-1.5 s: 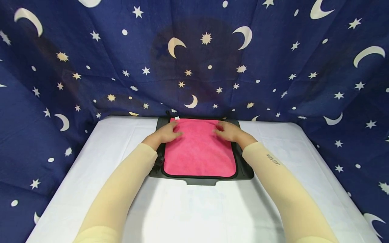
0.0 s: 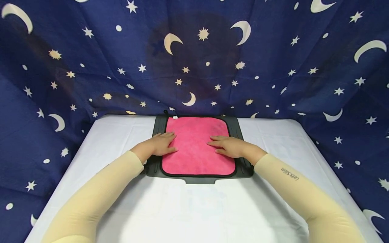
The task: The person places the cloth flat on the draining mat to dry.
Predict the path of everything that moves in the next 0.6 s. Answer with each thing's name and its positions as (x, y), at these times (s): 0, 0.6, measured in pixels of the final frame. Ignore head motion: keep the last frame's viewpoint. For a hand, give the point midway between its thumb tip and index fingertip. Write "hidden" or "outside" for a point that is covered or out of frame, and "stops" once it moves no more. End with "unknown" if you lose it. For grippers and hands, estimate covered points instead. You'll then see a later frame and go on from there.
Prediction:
left hand: (183, 142) (178, 154)
right hand: (218, 148) (226, 155)

